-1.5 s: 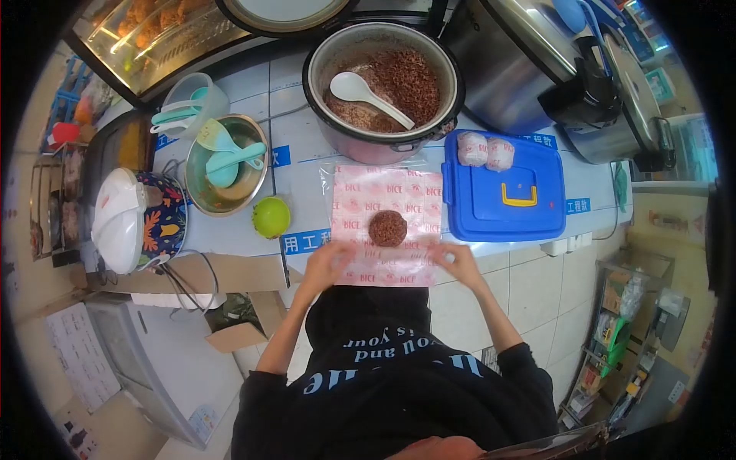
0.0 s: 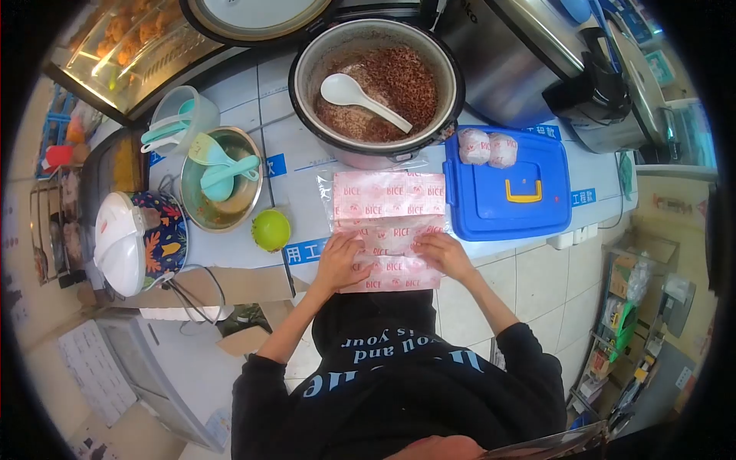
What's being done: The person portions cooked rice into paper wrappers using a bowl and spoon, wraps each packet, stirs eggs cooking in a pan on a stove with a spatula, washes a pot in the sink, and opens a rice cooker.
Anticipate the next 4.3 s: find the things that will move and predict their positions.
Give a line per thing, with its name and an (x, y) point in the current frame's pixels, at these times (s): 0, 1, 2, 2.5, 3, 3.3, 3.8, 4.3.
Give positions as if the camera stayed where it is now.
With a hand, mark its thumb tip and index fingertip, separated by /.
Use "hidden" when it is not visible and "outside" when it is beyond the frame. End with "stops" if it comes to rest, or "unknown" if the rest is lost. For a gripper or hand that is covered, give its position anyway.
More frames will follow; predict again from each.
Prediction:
white rice paddle: (359, 99) (359, 99) (359, 99) (364, 90) (368, 86) (371, 83) (367, 115) (393, 96)
pink-printed paper wrapper with rice: (389, 238) (403, 239) (523, 153) hidden hidden hidden (524, 152) (524, 152)
left hand: (362, 258)/(363, 250) (392, 257)/(393, 236) (382, 227)/(370, 217) (388, 164)/(335, 152) (389, 160)/(331, 149) (385, 159)/(327, 151) (389, 161)/(313, 153) (302, 227)/(244, 239)
right hand: (424, 258)/(417, 248) (401, 233)/(412, 217) (536, 151)/(541, 148) (374, 100)/(386, 92) (412, 61)/(426, 63) (396, 89)/(387, 80) (383, 113)/(383, 112) (390, 97)/(382, 102)

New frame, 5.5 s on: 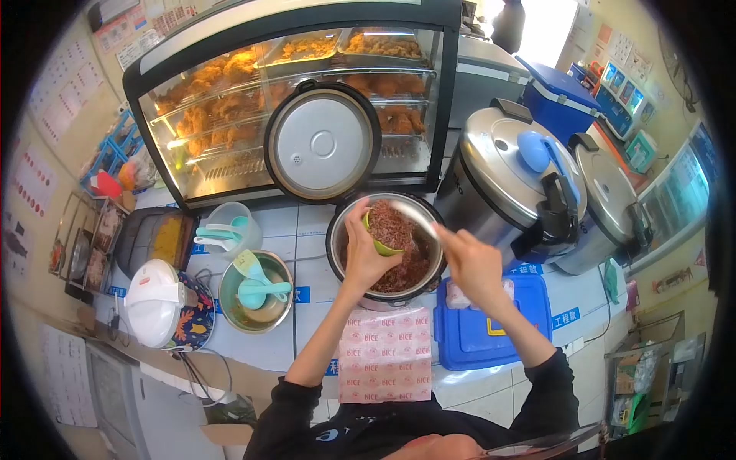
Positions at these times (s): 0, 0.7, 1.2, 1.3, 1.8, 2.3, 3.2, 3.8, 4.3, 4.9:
white rice paddle: (419, 219) (404, 228) (395, 222) (386, 241) (397, 220) (411, 258) (392, 269) (391, 234) (410, 215) (389, 250)
small green bowl: (385, 232) (378, 240) (377, 243) (371, 241) (347, 277) (361, 325) (317, 307) (385, 244) (375, 242) (368, 253)
left hand: (401, 253)/(363, 199) (393, 261)/(354, 206) (390, 263)/(349, 206) (383, 260)/(345, 205) (372, 302)/(311, 253) (379, 340)/(331, 306) (342, 314)/(279, 297) (407, 247)/(359, 199) (395, 260)/(337, 209) (393, 271)/(346, 225)
right hand: (447, 248)/(439, 226) (423, 238)/(422, 250) (414, 233)/(411, 245) (406, 251)/(407, 261) (415, 227)/(412, 222) (412, 254)/(420, 253) (393, 273)/(393, 268) (416, 270)/(410, 242) (438, 254)/(432, 229) (404, 274)/(409, 282)

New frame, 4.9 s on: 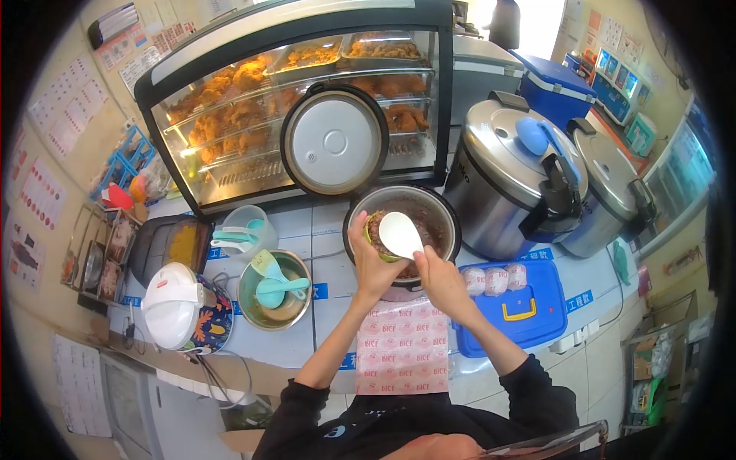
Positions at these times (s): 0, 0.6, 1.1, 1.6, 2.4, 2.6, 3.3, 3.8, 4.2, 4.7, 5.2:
small green bowl: (384, 238) (371, 236) (359, 316) (410, 347) hidden hidden hidden hidden hidden hidden hidden
left hand: (409, 254)/(362, 211) (392, 253)/(339, 208) (381, 337)/(334, 299) (403, 359)/(416, 332) unknown
right hand: (420, 254)/(425, 263) (415, 235)/(416, 249) (425, 242)/(434, 211) (549, 412)/(548, 402) outside outside unknown

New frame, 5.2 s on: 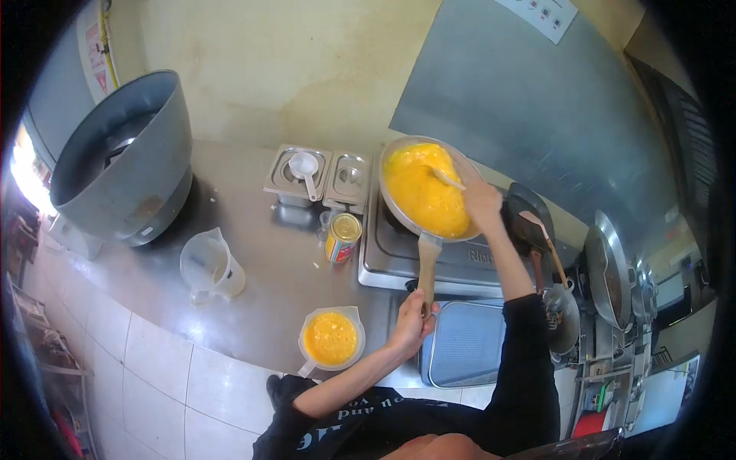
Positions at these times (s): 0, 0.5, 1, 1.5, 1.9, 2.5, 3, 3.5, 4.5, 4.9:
pale spatula: (449, 181) (445, 230) (444, 196) (440, 230) (440, 230) (440, 230) hidden hidden hidden hidden
left hand: (418, 289)/(432, 298) (425, 289)/(437, 296) (423, 287)/(438, 292) (403, 395)/(409, 384) (343, 390)/(350, 381) (290, 413)/(292, 400) (145, 447)/(146, 440) unknown
right hand: (467, 192)/(470, 194) (467, 243)/(477, 244) (459, 211)/(464, 204) (406, 298)/(412, 288) (423, 287)/(431, 288) (429, 305)/(434, 292) (172, 440)/(166, 434) unknown

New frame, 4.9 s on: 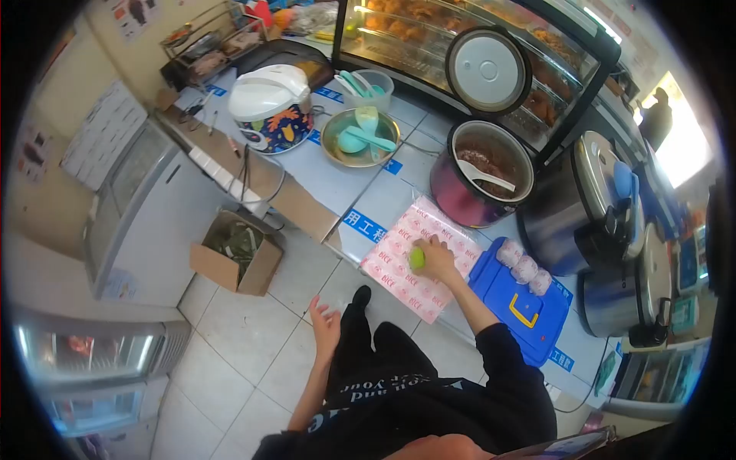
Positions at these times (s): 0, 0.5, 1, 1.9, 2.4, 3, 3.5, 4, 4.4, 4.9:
small green bowl: (419, 258) (388, 201) (367, 189) stops
pink-printed paper wrapper with rice: (419, 261) (419, 261) (426, 259) (432, 257) (434, 254) (429, 258) (430, 266) (431, 260) (446, 265) (520, 294)
left hand: (338, 313)/(315, 295) (368, 273)/(365, 256) (375, 258)/(374, 255) (406, 241)/(409, 236) (429, 264)/(416, 249) (418, 241)/(405, 229) (410, 260)/(416, 253) (417, 256)/(421, 250) (431, 263)/(440, 252) (516, 278)/(513, 283)
right hand: (418, 274)/(416, 245) (379, 218)/(397, 202) (418, 311)/(421, 298) (458, 279)/(464, 277) (466, 252)/(471, 243) (446, 290)/(444, 284) (444, 279)/(448, 269) (436, 276)/(445, 262) (457, 251)/(452, 251) (519, 289)/(531, 291)

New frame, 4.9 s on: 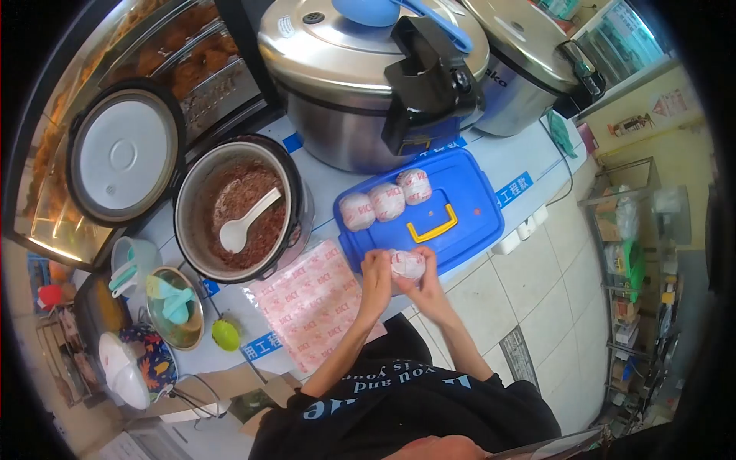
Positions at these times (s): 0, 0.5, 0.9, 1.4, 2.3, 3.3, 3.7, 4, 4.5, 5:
white rice paddle: (245, 224) (245, 224) (240, 228) (250, 198) (250, 198) (260, 209) (203, 166) (196, 178) (209, 197) (204, 194)
small green bowl: (225, 333) (225, 333) (231, 336) (252, 330) (272, 312) (213, 333) (178, 229) (182, 222) (192, 234) (198, 245)
pink-printed paper wrapper with rice: (406, 266) (442, 175) stops
left hand: (385, 257)/(390, 254) (268, 320)/(239, 344) (241, 328)/(214, 345) (270, 344)/(217, 331) (285, 336)/(238, 299) (230, 350)/(185, 323) (200, 242)/(127, 217) (204, 228)/(132, 222) (214, 249)/(141, 228) (224, 262)/(146, 238)
right hand: (397, 281)/(412, 249) (446, 169)/(456, 167) (236, 217)/(237, 210) (255, 199)/(260, 199) (246, 190)/(250, 189) (243, 216)/(243, 214) (182, 165)/(188, 162) (195, 204)/(197, 192) (216, 221)/(223, 211) (203, 227)/(235, 219)

